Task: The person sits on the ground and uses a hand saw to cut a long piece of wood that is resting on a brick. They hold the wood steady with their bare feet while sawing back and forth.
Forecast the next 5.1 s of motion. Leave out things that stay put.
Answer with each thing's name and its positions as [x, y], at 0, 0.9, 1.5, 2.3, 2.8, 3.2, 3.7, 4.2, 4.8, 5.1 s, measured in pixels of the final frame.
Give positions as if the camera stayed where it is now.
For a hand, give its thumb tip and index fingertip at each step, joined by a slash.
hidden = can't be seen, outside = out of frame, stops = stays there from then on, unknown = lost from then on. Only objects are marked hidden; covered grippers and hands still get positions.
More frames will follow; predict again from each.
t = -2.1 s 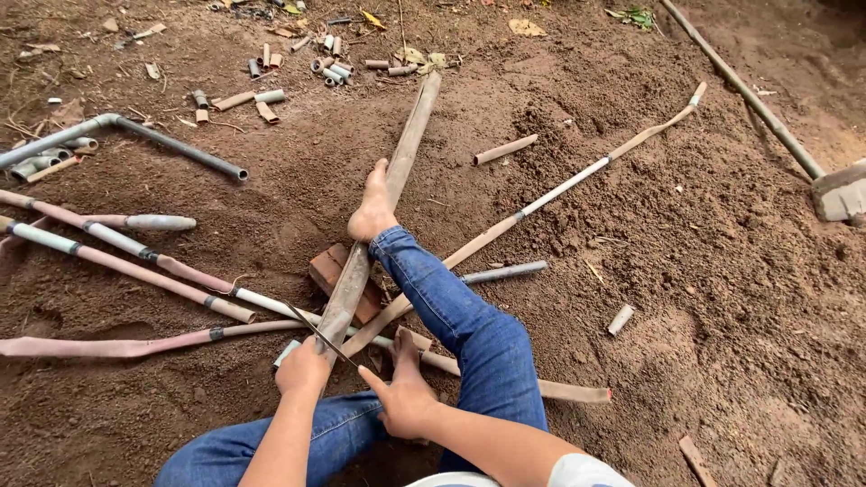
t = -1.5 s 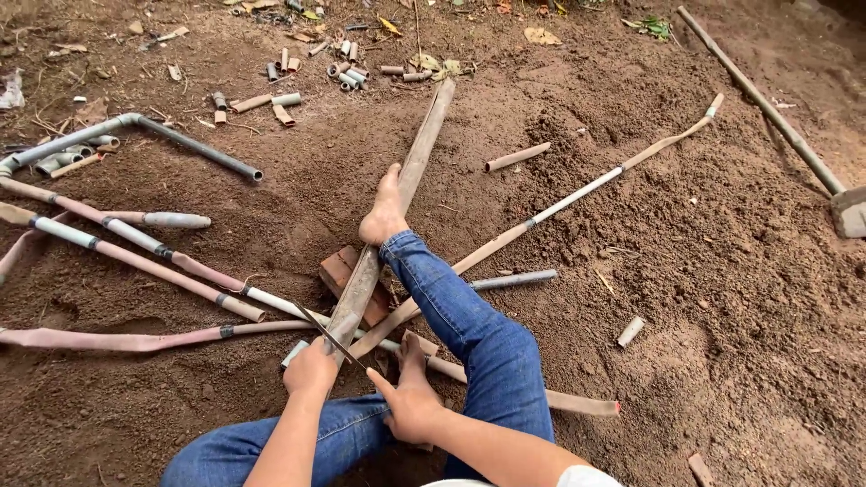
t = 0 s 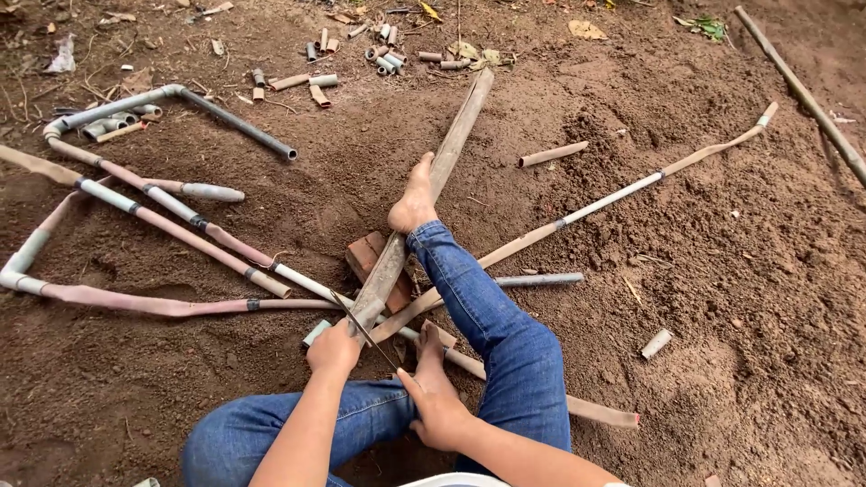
left hand: [355, 337]/[344, 325] [353, 340]/[340, 326] [350, 341]/[341, 328] [351, 344]/[341, 327] [354, 343]/[343, 328] [359, 335]/[347, 343] [355, 338]/[349, 327] [358, 339]/[352, 336] [357, 335]/[352, 329] [356, 334]/[353, 325]
right hand: [424, 152]/[424, 189] [426, 147]/[422, 186] [398, 194]/[428, 168] [411, 160]/[421, 184] [405, 166]/[416, 180] [422, 160]/[408, 194] [430, 165]/[410, 192] stops

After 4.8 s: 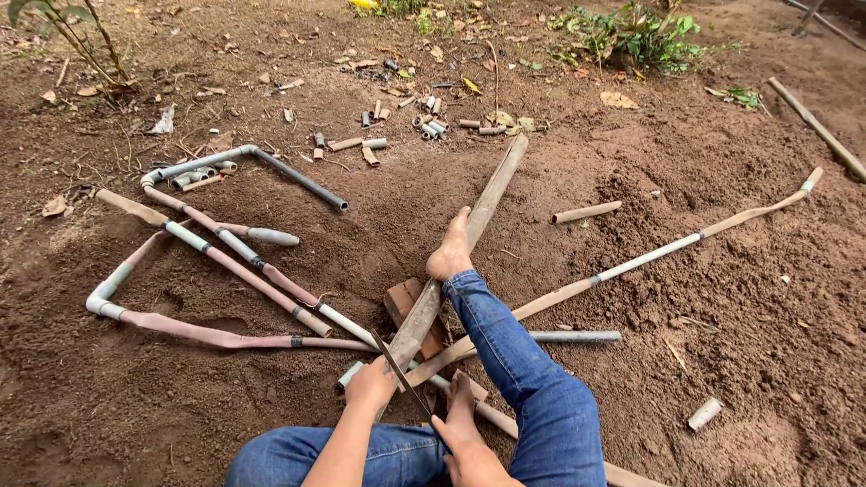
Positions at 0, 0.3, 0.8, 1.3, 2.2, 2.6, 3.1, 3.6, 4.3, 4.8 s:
hand saw with black handle: [411, 391] [416, 391] [417, 385] [412, 376] [418, 392] [416, 389] [428, 374] [420, 369] [415, 382] [417, 380]
short grey PVC pipe piece: [395, 358] [398, 357] [398, 357] [399, 355] [398, 356] [398, 356] [394, 354] [398, 341] [392, 347] [396, 349]
left hand: [393, 371]/[389, 365] [393, 370]/[390, 361] [392, 374]/[385, 360] [396, 374]/[386, 359] [387, 375]/[378, 365] [387, 373]/[379, 363] [387, 370]/[379, 360] [386, 357]/[381, 345] [392, 361]/[383, 355] [395, 362]/[382, 361]
right hand: [474, 210]/[453, 240] [475, 210]/[454, 241] [469, 203]/[461, 245] [454, 207]/[464, 234] [445, 254]/[468, 209] [462, 207]/[461, 239] [464, 202]/[460, 226] [463, 198]/[483, 194] [443, 248]/[467, 200] [447, 251]/[468, 200]

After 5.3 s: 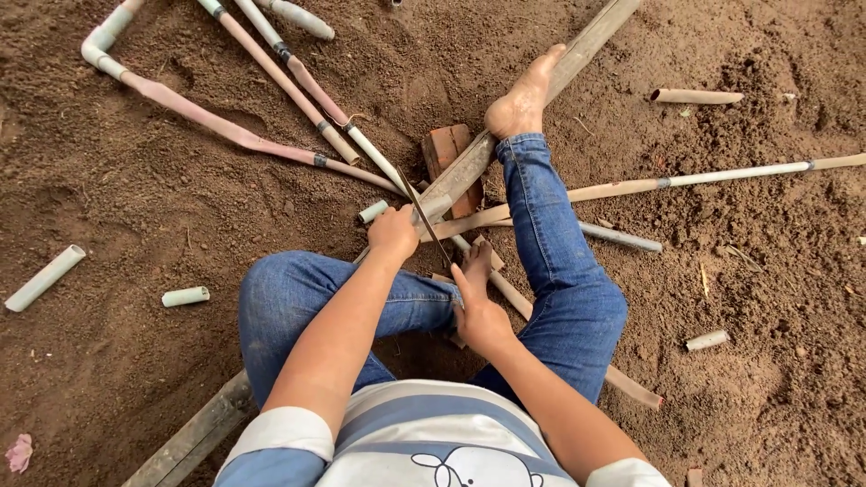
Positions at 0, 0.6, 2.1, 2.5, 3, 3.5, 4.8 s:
right hand: [514, 104]/[568, 37] [516, 124]/[569, 56] [518, 118]/[566, 51] [556, 47]/[551, 80] [572, 34]/[552, 81] [563, 40]/[547, 84] [551, 49]/[549, 81]

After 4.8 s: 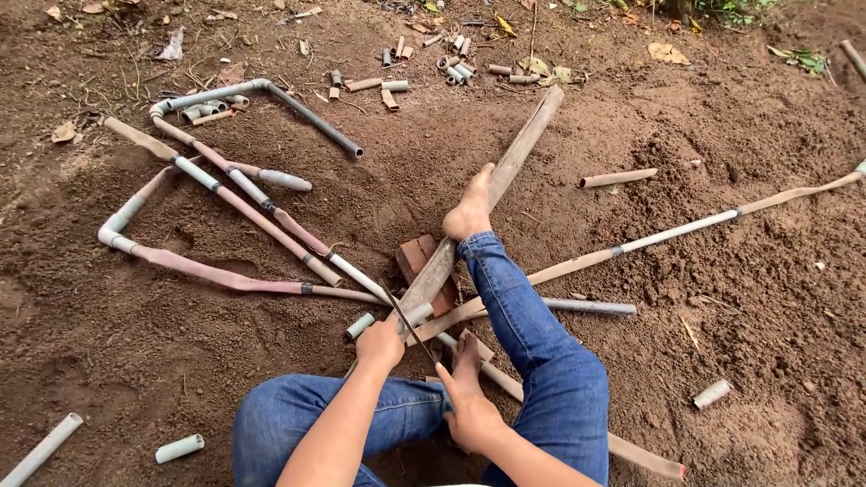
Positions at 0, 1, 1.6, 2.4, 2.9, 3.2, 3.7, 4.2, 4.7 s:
right hand: [481, 165]/[489, 186] [471, 173]/[490, 181] [497, 173]/[478, 192] [460, 215]/[495, 170] [487, 161]/[484, 193] [459, 203]/[491, 178] [481, 173]/[490, 190] [485, 176]/[491, 177] [462, 208]/[491, 161]

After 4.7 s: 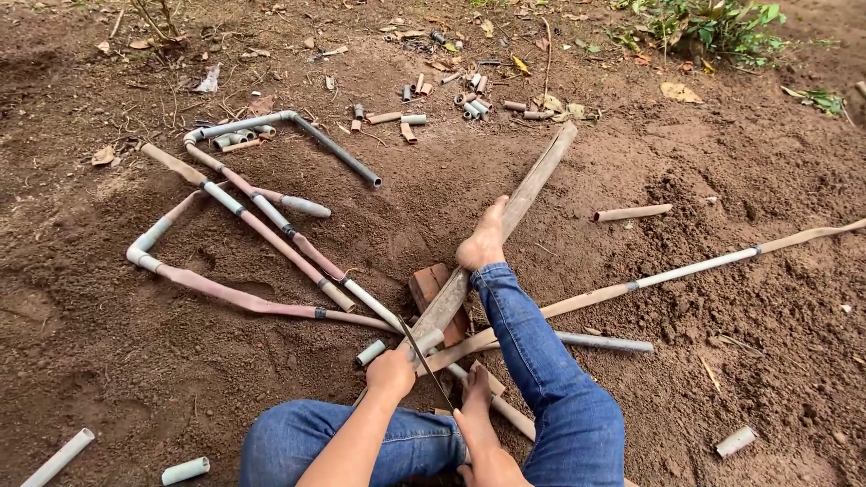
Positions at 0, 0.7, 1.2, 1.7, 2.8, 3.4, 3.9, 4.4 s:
right hand: [476, 238]/[505, 194] [488, 204]/[496, 220] [496, 197]/[487, 235] [497, 212]/[490, 228] [492, 229]/[496, 233] [481, 241]/[500, 212] [494, 228]/[499, 218] [481, 264]/[506, 207]

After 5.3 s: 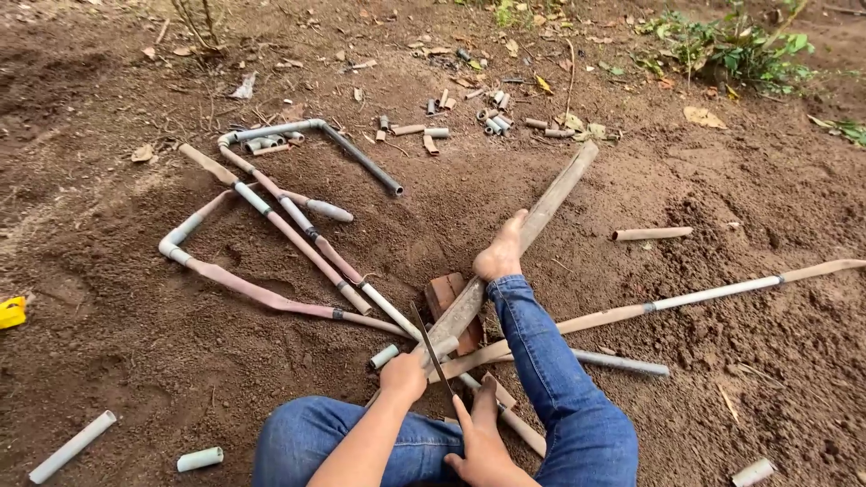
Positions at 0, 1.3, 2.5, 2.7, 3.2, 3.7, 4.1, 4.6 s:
hand saw with black handle: [440, 371] [436, 367] [453, 385] [447, 381] [474, 369] [457, 373] [450, 372] [449, 370]
short grey PVC pipe piece: [436, 352] [430, 345] [420, 351] [419, 351] [421, 345] [412, 346] stops
left hand: [422, 370]/[421, 354] [421, 362]/[415, 353] [421, 362]/[416, 357] [419, 363]/[414, 355] [417, 359]/[406, 344] [414, 359]/[400, 345] [421, 357]/[402, 356] [410, 358]/[399, 344]
right hand: [504, 234]/[521, 220] [529, 209]/[506, 230] [546, 208]/[512, 241] [547, 210]/[511, 242] [531, 199]/[518, 238] [534, 200]/[516, 238] [533, 211]/[506, 230] [473, 420]/[469, 399]

